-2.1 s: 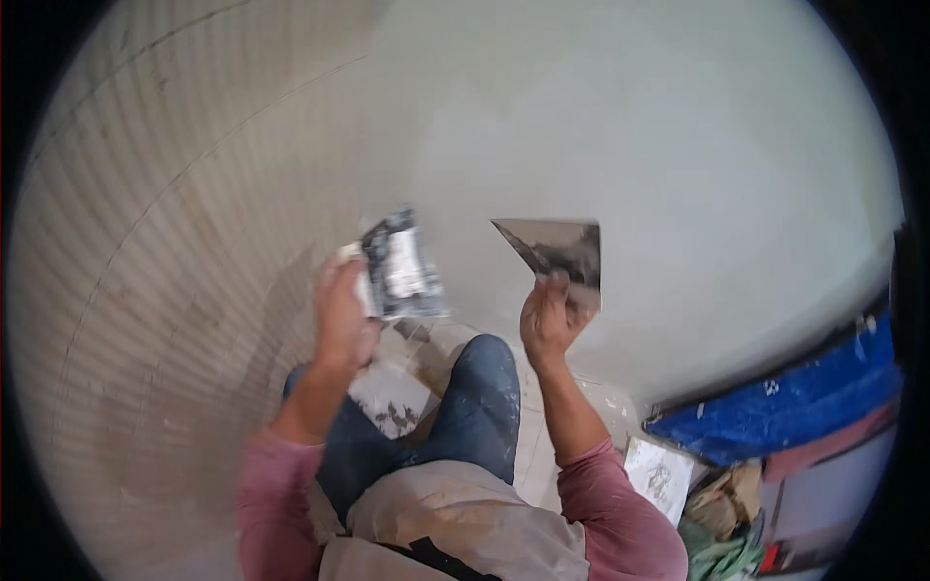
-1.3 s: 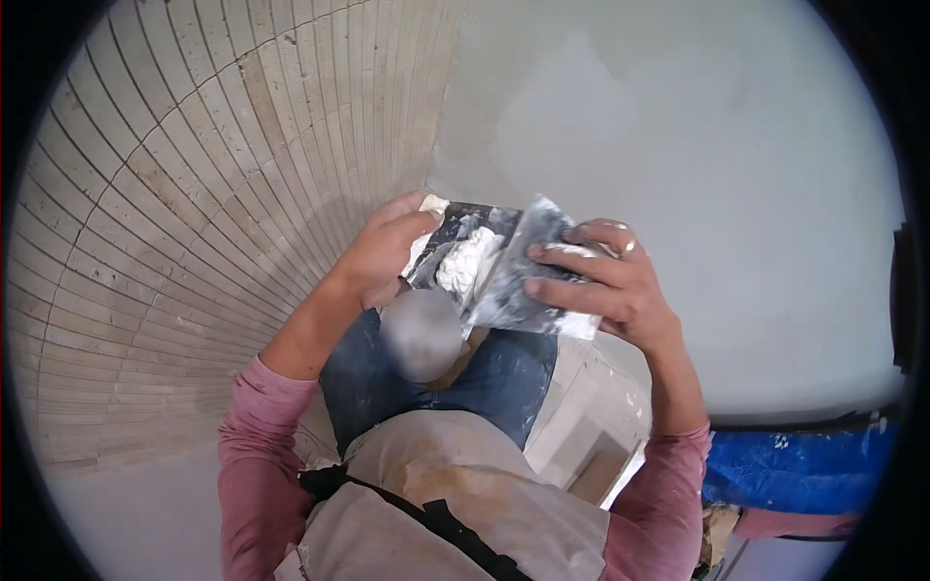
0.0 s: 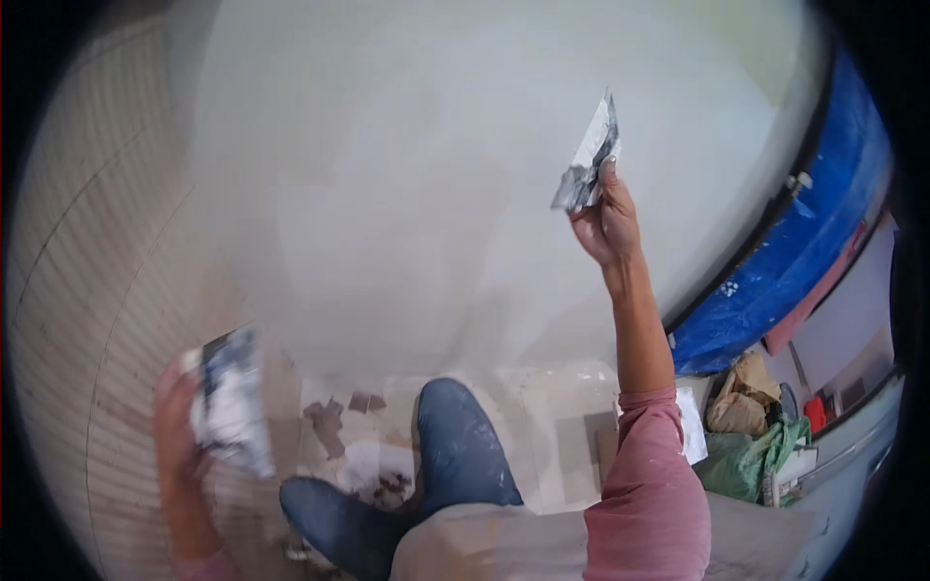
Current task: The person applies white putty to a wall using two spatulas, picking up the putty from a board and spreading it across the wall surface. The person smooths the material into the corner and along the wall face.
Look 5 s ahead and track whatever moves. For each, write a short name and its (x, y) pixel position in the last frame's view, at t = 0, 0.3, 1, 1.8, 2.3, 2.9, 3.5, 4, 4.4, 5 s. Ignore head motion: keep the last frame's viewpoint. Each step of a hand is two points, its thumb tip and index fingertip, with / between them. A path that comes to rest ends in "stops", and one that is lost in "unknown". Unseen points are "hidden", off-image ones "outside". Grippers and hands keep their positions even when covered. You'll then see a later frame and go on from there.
wide metal putty spatula: (232, 398) (387, 384) (152, 388) (149, 389) (152, 389) (145, 389) (149, 393) (151, 391) stops
smaller metal putty spatula: (590, 160) (421, 294) (689, 159) (562, 55) (453, 6) (738, 124) (560, 12) (266, 90) outside outside
left hand: (192, 370)/(199, 347) (340, 358)/(352, 338) (118, 367)/(130, 346) (116, 364)/(127, 338) (117, 369)/(121, 346) (114, 368)/(122, 342) (115, 372)/(122, 344) (115, 372)/(122, 346) (120, 369)/(126, 346) (118, 364)/(128, 348)
right hand: (614, 156)/(586, 147) (427, 278)/(394, 292) (702, 161)/(696, 157) (683, 73)/(688, 77) (446, 27)/outside (735, 122)/(737, 122) outside/(570, 18) (286, 94)/(285, 73) outside outside

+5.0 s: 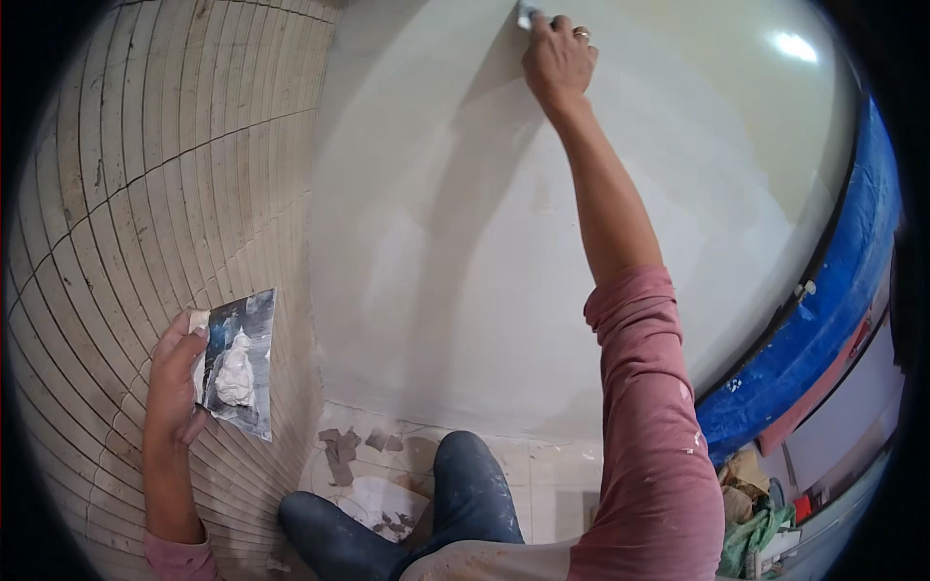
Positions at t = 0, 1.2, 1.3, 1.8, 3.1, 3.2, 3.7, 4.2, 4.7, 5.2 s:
smaller metal putty spatula: (530, 16) (584, 65) (642, 40) (570, 151) (531, 158) (606, 107) (596, 146) (656, 91) (665, 105) (675, 163)
right hand: (549, 35)/(540, 13) (592, 91)/(577, 64) (649, 46)/(639, 22) (595, 159)/(571, 137) (548, 165)/(518, 145) (619, 123)/(602, 97) (614, 161)/(598, 129) (648, 99)/(657, 98) (671, 110)/(665, 90) (683, 177)/(680, 151)

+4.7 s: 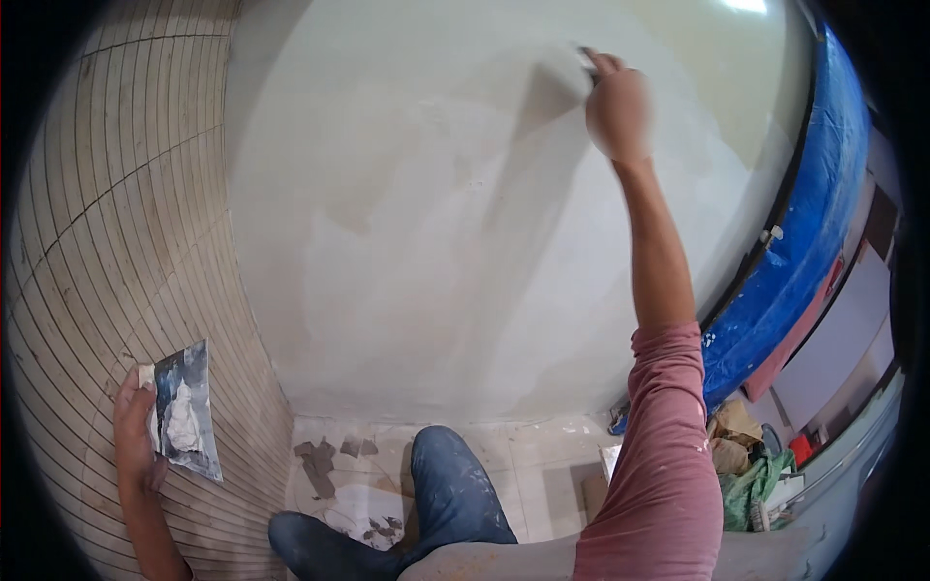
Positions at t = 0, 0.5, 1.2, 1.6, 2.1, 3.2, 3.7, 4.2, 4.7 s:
wide metal putty spatula: (183, 411) (180, 415) (179, 416) (180, 417) (182, 415) (339, 456) (328, 466) (344, 497) (312, 471)
smaller metal putty spatula: (589, 64) (607, 124) (553, 113) (627, 131) (637, 99) (394, 448) (390, 425) (379, 463) (410, 446)
left hand: (150, 383)/(157, 358) (148, 386)/(157, 366) (146, 389)/(156, 369) (149, 388)/(159, 369) (148, 385)/(157, 363) (311, 470)/(304, 458) (292, 472)/(283, 457) (311, 469)/(319, 458) (275, 453)/(278, 437)
right hand: (596, 68)/(587, 47) (619, 138)/(611, 110) (567, 123)/(549, 100) (629, 155)/(621, 121) (632, 106)/(635, 100) (408, 457)/(404, 441) (416, 425)/(386, 424) (416, 471)/(385, 492) (425, 448)/(404, 448)

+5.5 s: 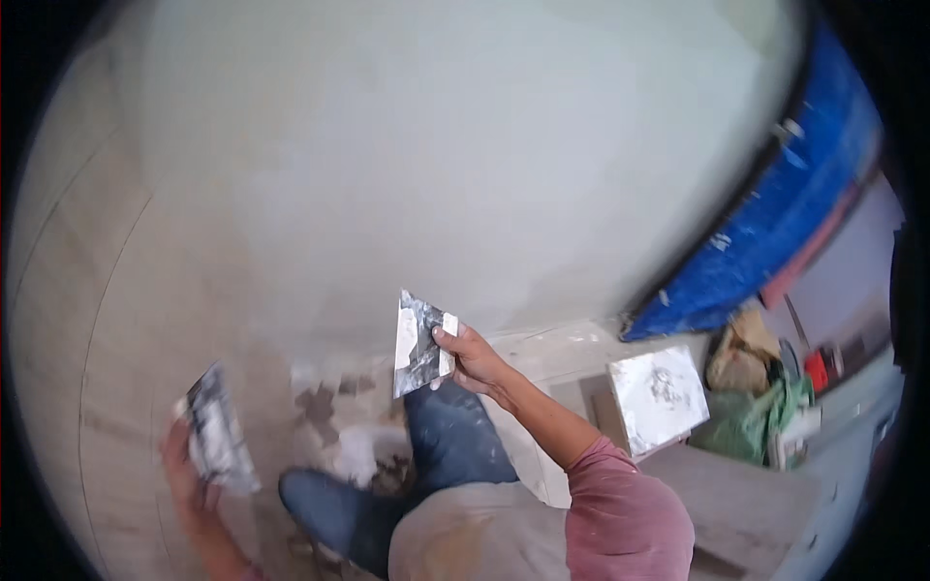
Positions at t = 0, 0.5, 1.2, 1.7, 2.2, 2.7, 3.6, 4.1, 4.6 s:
wide metal putty spatula: (217, 430) (122, 384) (133, 400) (126, 406) (124, 403) (127, 406) stops
smaller metal putty spatula: (423, 343) (650, 138) (656, 65) (407, 35) (677, 78) outside (586, 71) (660, 46) outside
left hand: (182, 414)/(193, 394) (94, 370)/(102, 347) (97, 383)/(101, 363) (93, 390)/(99, 369) (92, 388)/(97, 366) stops
right hand: (436, 328)/(421, 320) (655, 144)/(649, 142) (645, 73)/(653, 71) (429, 52)/(426, 22) (673, 77)/(676, 78) outside (596, 97)/(584, 58) (655, 50)/(653, 54) (352, 11)/outside

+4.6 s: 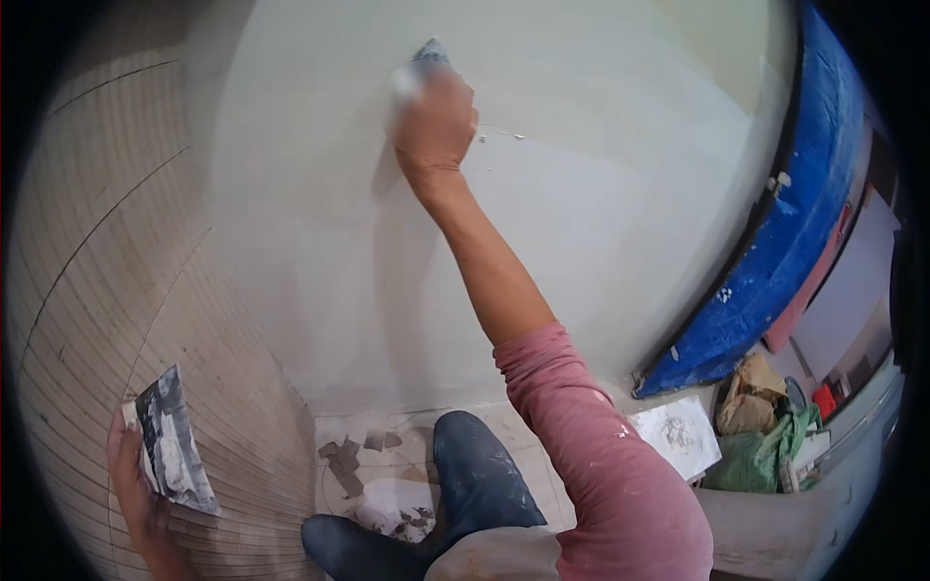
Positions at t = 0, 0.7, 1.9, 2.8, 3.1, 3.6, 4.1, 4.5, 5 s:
smaller metal putty spatula: (426, 68) (293, 97) (629, 213) (679, 198) (658, 156) (578, 165) (614, 179) (675, 214) (559, 138)
right hand: (418, 96)/(443, 71) (314, 106)/(286, 116) (639, 236)/(630, 202) (678, 195)/(677, 204) (652, 157)/(648, 172) (583, 174)/(579, 148) (600, 193)/(619, 176) (669, 208)/(665, 222) (543, 138)/(559, 142)

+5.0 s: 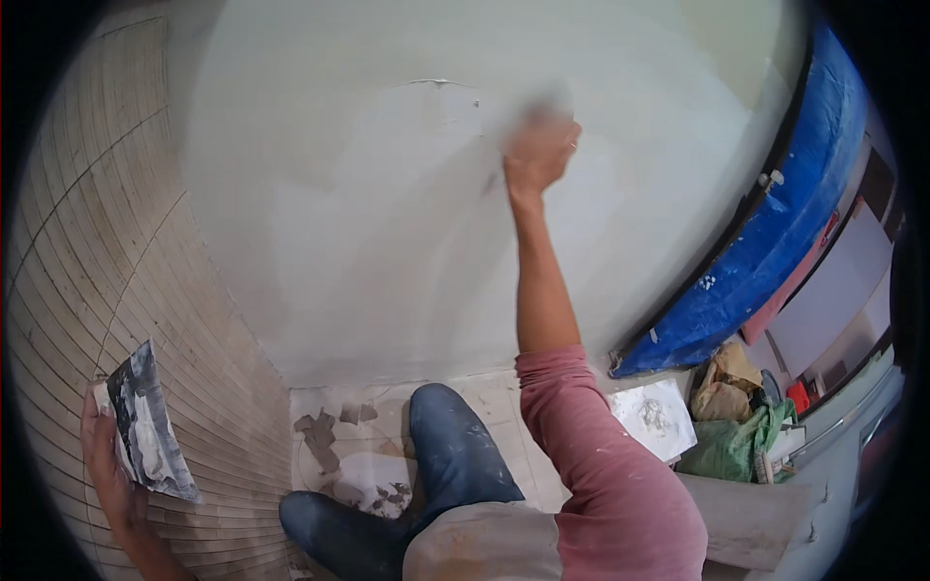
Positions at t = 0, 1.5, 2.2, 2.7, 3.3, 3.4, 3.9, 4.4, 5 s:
wide metal putty spatula: (145, 424) (158, 425) (162, 425) (163, 434) (332, 443) (335, 457) (347, 489) (334, 473) (109, 400)
smaller metal putty spatula: (552, 107) (323, 67) (389, 64) (348, 221) (376, 488) (375, 460) (378, 465) (377, 460) (458, 101)
left hand: (101, 407)/(101, 377) (115, 402)/(122, 383) (116, 402)/(122, 381) (129, 414)/(135, 397) (321, 463)/(323, 448) (316, 468)/(318, 452) (310, 470)/(316, 454) (300, 454)/(304, 438) (62, 374)/(69, 349)
right hand: (535, 106)/(552, 112) (344, 87)/(333, 61) (404, 93)/(384, 64) (362, 233)/(338, 208) (389, 489)/(371, 488) (394, 466)/(374, 468) (417, 446)/(387, 475) (415, 451)/(383, 477) (484, 119)/(469, 91)

